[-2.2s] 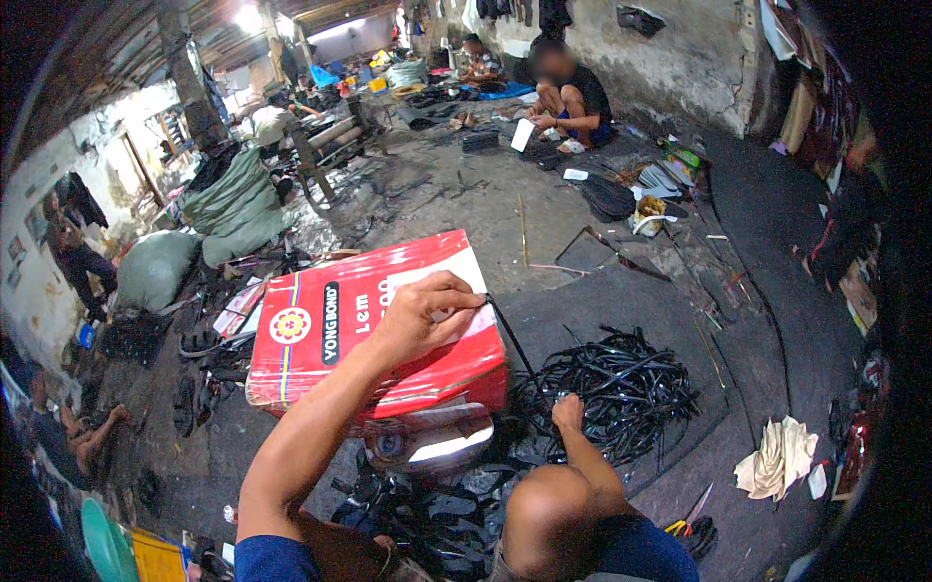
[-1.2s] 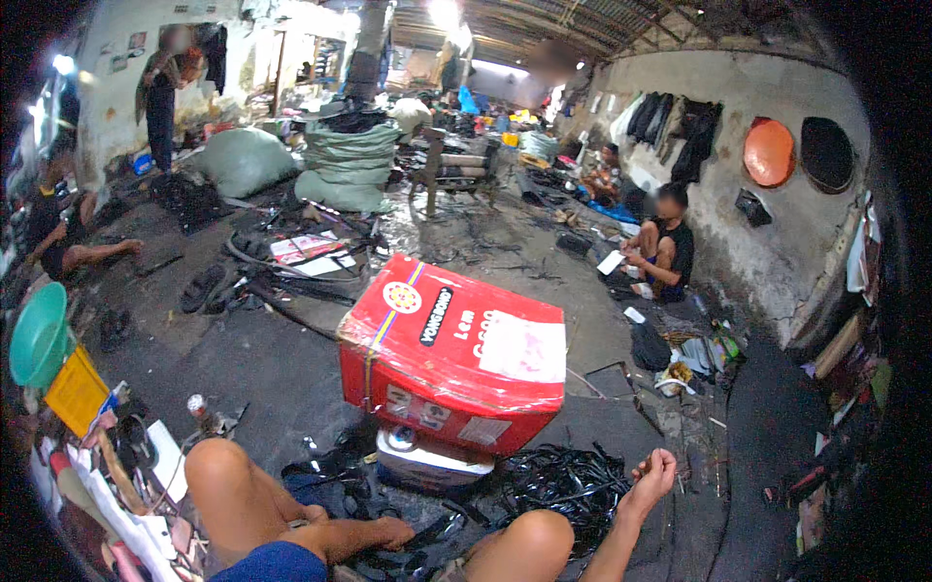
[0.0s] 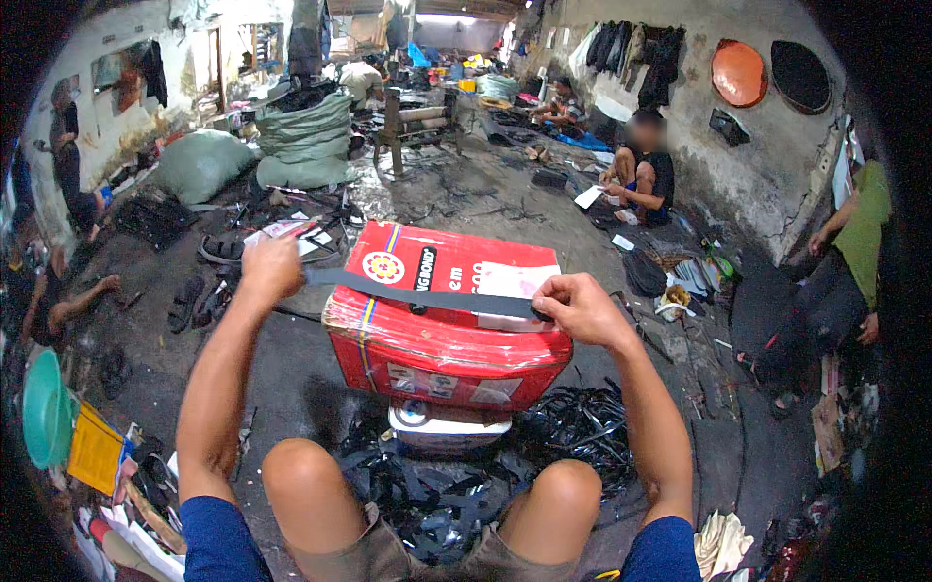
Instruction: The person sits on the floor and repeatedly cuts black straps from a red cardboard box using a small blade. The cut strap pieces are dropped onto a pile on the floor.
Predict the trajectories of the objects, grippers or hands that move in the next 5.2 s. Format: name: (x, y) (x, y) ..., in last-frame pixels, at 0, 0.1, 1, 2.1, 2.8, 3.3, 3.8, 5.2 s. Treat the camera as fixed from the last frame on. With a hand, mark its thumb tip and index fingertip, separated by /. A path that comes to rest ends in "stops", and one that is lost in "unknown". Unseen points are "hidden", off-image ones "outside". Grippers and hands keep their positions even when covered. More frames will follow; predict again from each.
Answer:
black strap: (419, 297) (436, 302) (433, 298) (434, 299) (445, 308) (411, 306) (524, 371) hidden
left hand: (295, 266)/(293, 260) (357, 248)/(364, 216) (535, 319)/(534, 309) (533, 307)/(532, 305) (560, 309)/(555, 309) (552, 310)/(550, 309) (553, 310)/(553, 310) (447, 507)/(448, 487)
right hand: (534, 303)/(536, 305) (532, 305)/(537, 298) (555, 321)/(553, 312) (551, 303)/(560, 299) (588, 286)/(574, 308) (552, 326)/(552, 336) (535, 424)/(535, 430) (688, 401)/(689, 403)

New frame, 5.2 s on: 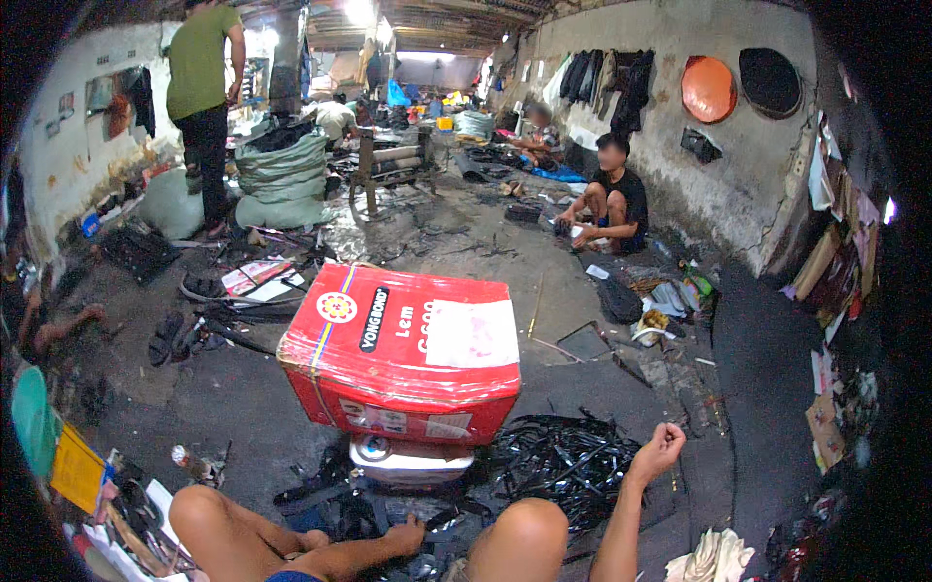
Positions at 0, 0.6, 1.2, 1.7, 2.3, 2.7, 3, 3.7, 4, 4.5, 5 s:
black strap: hidden (460, 518) (355, 367) (249, 407) (473, 422) (427, 368) (390, 331) (393, 339) (388, 332) (391, 334) (396, 335)
left hand: (427, 542)/(427, 523) (440, 542)/(425, 532) (248, 271)/(250, 287) (142, 239)/(144, 253) (450, 456)/(433, 357) (374, 373)/(372, 354) (278, 321)/(273, 328) (495, 349)/(493, 340) (492, 353)/(490, 344) (493, 347)/(491, 344) (509, 344)/(504, 341)
right hand: (666, 427)/(667, 429) (477, 517)/(457, 456) (451, 438)/(463, 414) (445, 460)/(446, 456) (469, 440)/(457, 389) (515, 371)/(525, 364) (512, 336)/(513, 344) (508, 349)/(511, 339) (508, 356)/(510, 345) (514, 347)/(517, 341) (526, 332)/(526, 350)

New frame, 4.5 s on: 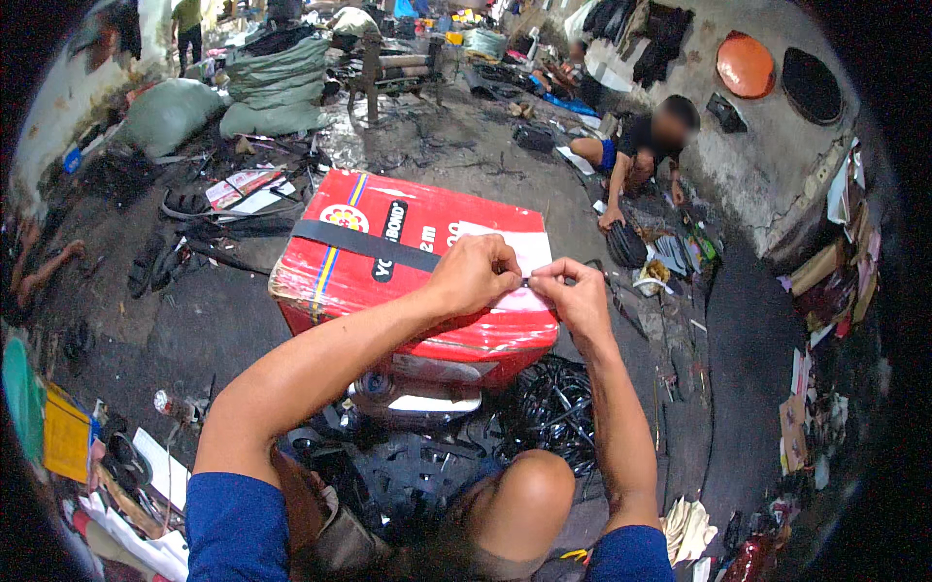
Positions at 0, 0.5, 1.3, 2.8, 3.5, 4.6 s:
black strap: (393, 252) (399, 253) (393, 252) (525, 346) hidden hidden
left hand: (514, 277)/(511, 273) (532, 276)/(526, 271) (535, 278)/(530, 276) (530, 279)/(537, 276) (479, 454)/(459, 444) (543, 398)/(543, 368)
right hand: (536, 279)/(538, 272) (549, 263)/(546, 283) (542, 246)/(544, 257) (517, 401)/(518, 404) (660, 399)/(658, 402) (611, 364)/(612, 351)

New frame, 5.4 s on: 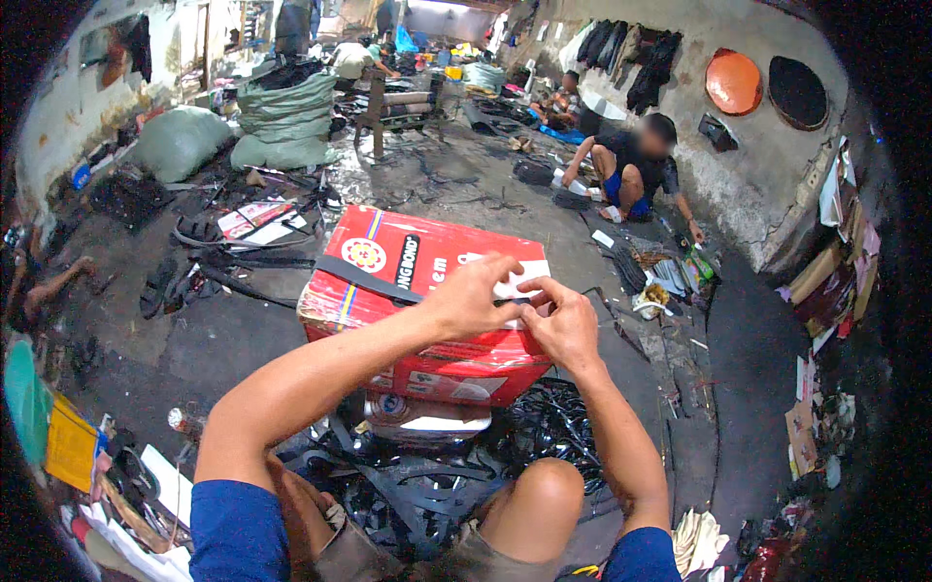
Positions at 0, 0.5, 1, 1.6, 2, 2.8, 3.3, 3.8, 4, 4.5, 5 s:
black strap: (393, 291) (401, 288) (404, 284) (399, 284) (416, 288) (413, 286) (407, 284) (531, 352) (524, 363) (565, 363) (592, 421)
left hand: (509, 300)/(511, 269) (521, 307)/(517, 295) (520, 312)/(517, 300) (517, 306)/(512, 303) (537, 302)/(533, 299) (544, 304)/(540, 304) (540, 304)/(535, 304) (542, 304)/(537, 305) (539, 304)/(534, 305) (543, 312)/(549, 303) (552, 330)/(556, 299)
right hand: (527, 308)/(528, 289) (534, 304)/(535, 298) (537, 316)/(538, 303) (535, 310)/(537, 305) (557, 285)/(550, 310) (562, 303)/(554, 318) (547, 275)/(546, 290) (519, 395)/(520, 400) (513, 421)/(514, 424) (570, 425)/(572, 427) (599, 434)/(604, 436)

